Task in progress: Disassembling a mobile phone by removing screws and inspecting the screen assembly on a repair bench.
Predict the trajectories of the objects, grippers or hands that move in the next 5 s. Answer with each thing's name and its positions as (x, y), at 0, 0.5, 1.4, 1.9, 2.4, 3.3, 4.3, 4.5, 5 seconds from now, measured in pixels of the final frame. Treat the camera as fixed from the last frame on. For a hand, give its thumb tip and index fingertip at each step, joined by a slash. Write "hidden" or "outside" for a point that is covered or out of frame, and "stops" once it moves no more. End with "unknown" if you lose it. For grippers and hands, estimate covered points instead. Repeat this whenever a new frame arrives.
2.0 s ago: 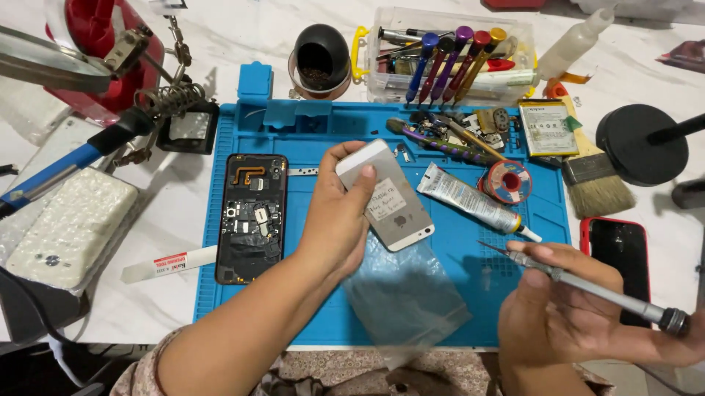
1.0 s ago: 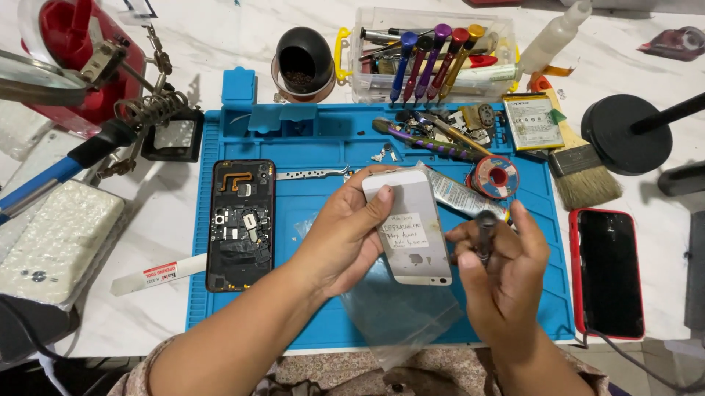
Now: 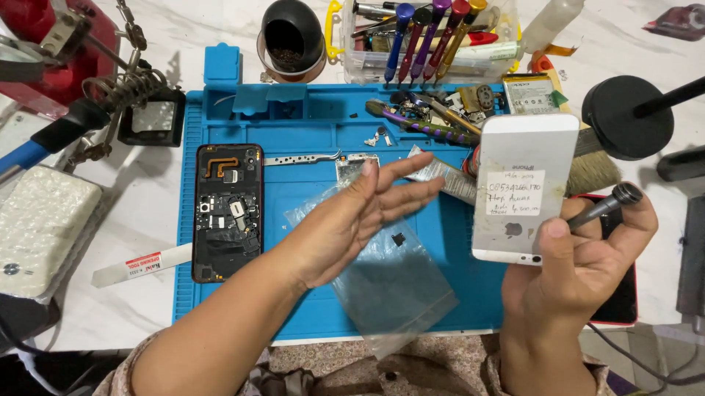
white and silver iPhone with screen assembly: (522, 189) (476, 195) (420, 217) (418, 217) (415, 211) (375, 172) (380, 180) stops
silver precision screwdriver with black cap: (589, 213) (555, 222) (459, 311) (465, 305) (536, 322) (442, 255) (429, 265) stops
thin metal screen shield plate: hidden hidden (431, 218) (430, 218) (429, 217) (379, 168) (386, 174) stops
left hand: (365, 159)/(424, 152) (378, 171)/(386, 126) (424, 267)/(446, 162) (429, 278)/(446, 167) (439, 267)/(428, 177) (414, 199)/(362, 142) (419, 207)/(371, 148) (419, 205)/(368, 146) (416, 199)/(368, 156)
right hand: (557, 225)/(626, 196) (521, 227)/(596, 202) (427, 277)/(437, 259) (432, 273)/(439, 256) (537, 331)/(517, 286) (458, 283)/(454, 259) (433, 271)/(423, 245) (430, 272)/(423, 246) (433, 267)/(427, 250)

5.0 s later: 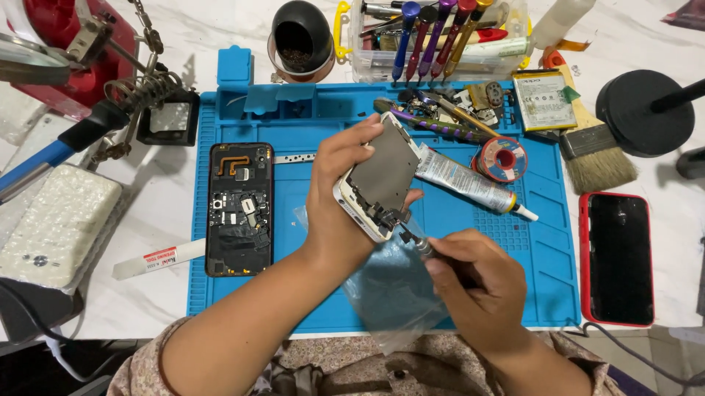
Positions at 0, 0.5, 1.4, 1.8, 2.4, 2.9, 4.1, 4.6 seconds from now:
white and silver iPhone with screen assembly: (379, 176) (381, 178) (383, 179) (383, 180) (390, 183) (383, 183) (382, 188) (389, 188)
silver precision screwdriver with black cap: (433, 255) (437, 257) (439, 256) (439, 256) (454, 254) (457, 247) (441, 260) (450, 264)
thin metal screen shield plate: (386, 171) (388, 173) (390, 173) (390, 174) (396, 177) (388, 178) (389, 183) (399, 186)
left hand: (419, 194)/(370, 150) (423, 200)/(374, 158) (424, 201)/(377, 153) (428, 203)/(378, 152) (431, 212)/(382, 145) (419, 228)/(370, 140) (420, 231)/(378, 157) (416, 227)/(401, 157)
right hand: (436, 261)/(430, 245) (432, 265)/(440, 249) (433, 263)/(467, 227) (432, 263)/(461, 231) (440, 257)/(450, 240) (447, 251)/(457, 234) (439, 270)/(428, 236) (446, 269)/(422, 228)

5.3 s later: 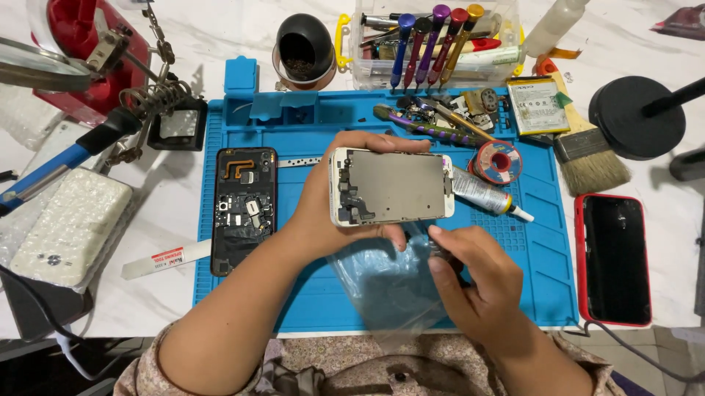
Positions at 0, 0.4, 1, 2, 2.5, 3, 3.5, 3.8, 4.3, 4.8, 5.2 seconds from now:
white and silver iPhone with screen assembly: (391, 187) (389, 180) (388, 175) (378, 170) (373, 181) (367, 172) (373, 177) (372, 180) (377, 199) stops
silver precision screwdriver with black cap: (439, 252) (441, 254) (452, 247) (457, 240) stops
thin metal screen shield plate: (395, 185) (394, 179) (391, 174) (383, 168) (378, 177) (374, 167) (379, 172) (378, 175) (385, 194) stops
left hand: (403, 247)/(388, 151) (404, 244)/(381, 146) (400, 237)/(375, 143) (395, 225)/(365, 138) (400, 236)/(358, 142) (403, 217)/(352, 139) (407, 225)/(360, 142) (403, 225)/(360, 144) (411, 243)/(372, 166) stops
right hand: (436, 262)/(431, 234) (436, 261)/(429, 234) (443, 256)/(442, 228) (449, 244)/(449, 216) (443, 242)/(447, 213) (446, 238)/(448, 209) (444, 237)/(448, 208) (444, 235)/(447, 206) (454, 235)/(450, 227) (460, 234)/(495, 193) (468, 234)/(489, 185)

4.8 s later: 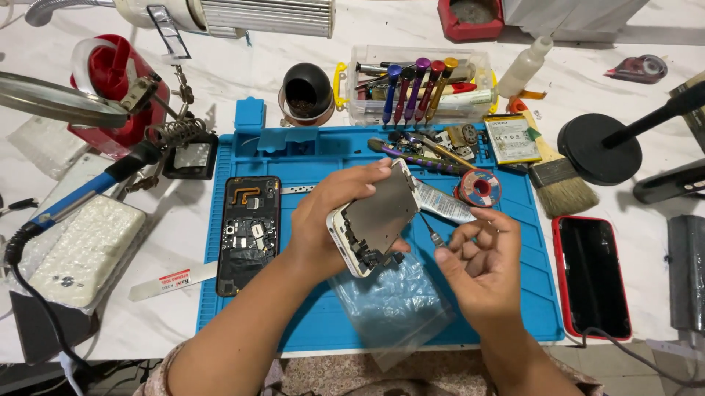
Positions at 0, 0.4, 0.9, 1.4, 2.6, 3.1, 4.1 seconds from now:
white and silver iPhone with screen assembly: (373, 217) (372, 216) (371, 217) (372, 217) (358, 177) (368, 190) (363, 200)
silver precision screwdriver with black cap: (443, 247) (443, 251) (443, 256) (443, 254) (408, 248) (404, 264) (435, 265)
thin metal screen shield plate: (381, 211) (379, 212) (377, 211) (379, 211) (361, 176) (371, 191) (364, 199)
left hand: (404, 254)/(371, 192) (403, 254)/(368, 190) (403, 255)/(368, 189) (406, 256)/(371, 188) (374, 217)/(338, 125) (336, 179)/(390, 157) (337, 165)/(398, 179)
right hand: (445, 250)/(474, 213) (452, 249)/(469, 206) (457, 239)/(451, 212) (445, 250)/(451, 216) (421, 264)/(401, 226) (395, 272)/(369, 247) (437, 270)/(427, 246)

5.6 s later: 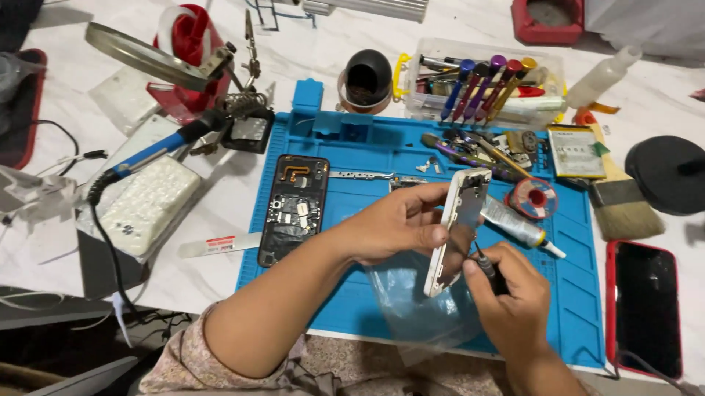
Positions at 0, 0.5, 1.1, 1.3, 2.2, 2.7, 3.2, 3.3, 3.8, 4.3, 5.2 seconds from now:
white and silver iPhone with screen assembly: (458, 231) (446, 205) (433, 197) (433, 196) (436, 205) (437, 201) (427, 191) (427, 191) (428, 192) (435, 197) (435, 201)
silver precision screwdriver with black cap: (486, 267) (479, 259) (466, 265) (469, 265) (498, 273) (526, 268) (529, 266) (532, 267) (537, 268) (570, 243) (578, 242)
thin metal screen shield plate: (466, 229) (452, 204) (437, 197) (439, 194) (469, 206) (489, 204) (503, 210) (505, 212) (509, 214) (544, 193) (548, 195)
left hand: (442, 231)/(474, 192) (437, 199)/(462, 184) (415, 189)/(450, 163) (423, 194)/(447, 162) (425, 196)/(447, 173) (430, 193)/(455, 179) (415, 171)/(452, 174) (415, 167)/(454, 176) (413, 168)/(457, 175) (421, 173)/(464, 186) (425, 177)/(467, 194)
right hand: (471, 260)/(474, 270) (475, 267)/(477, 258) (475, 284)/(465, 258) (476, 288)/(469, 256) (502, 280)/(494, 245) (526, 276)/(522, 241) (539, 279)/(531, 249) (540, 279)/(532, 251) (543, 280)/(531, 262) (573, 258)/(582, 227) (581, 261)/(591, 229)

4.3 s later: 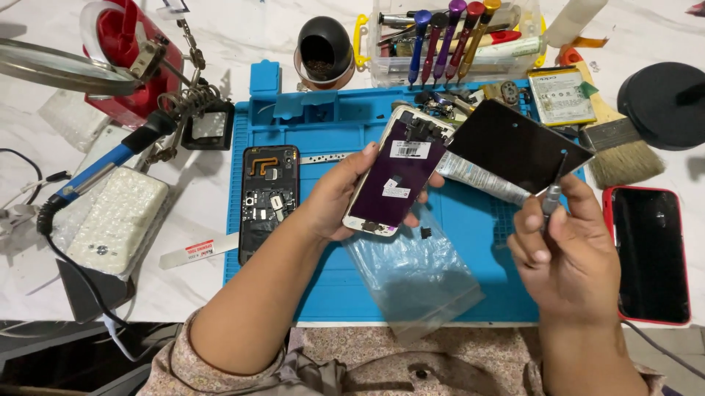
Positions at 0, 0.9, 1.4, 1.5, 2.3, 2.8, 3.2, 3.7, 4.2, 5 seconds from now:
white and silver iPhone with screen assembly: (399, 171) (399, 176) (394, 195) (393, 194) (372, 157) (374, 157) (372, 158) (339, 140) (344, 143) (349, 150)
silver precision screwdriver with black cap: (551, 199) (560, 197) (575, 206) (574, 210) (555, 225) (518, 243) (516, 246) (582, 267) (493, 259) (452, 257)
thin metal screen shield plate: (518, 148) (524, 150) (509, 179) (507, 179) (482, 196) (465, 205) (465, 207) (525, 195) (443, 220) (439, 214)
left hand: (377, 147)/(431, 154) (380, 152)/(434, 162) (392, 165)/(427, 196) (393, 166)/(429, 197) (355, 118)/(404, 123) (358, 118)/(404, 130) (355, 117)/(402, 132) (311, 105)/(362, 89) (315, 111)/(359, 98) (321, 109)/(366, 96)
right hand: (555, 215)/(562, 180) (564, 217)/(572, 181) (539, 206)/(551, 203) (536, 206)/(546, 208) (512, 209)/(533, 212) (486, 223)/(503, 223) (485, 225)/(502, 225) (542, 233)/(568, 245) (471, 239)/(480, 244) (453, 249)/(450, 244)

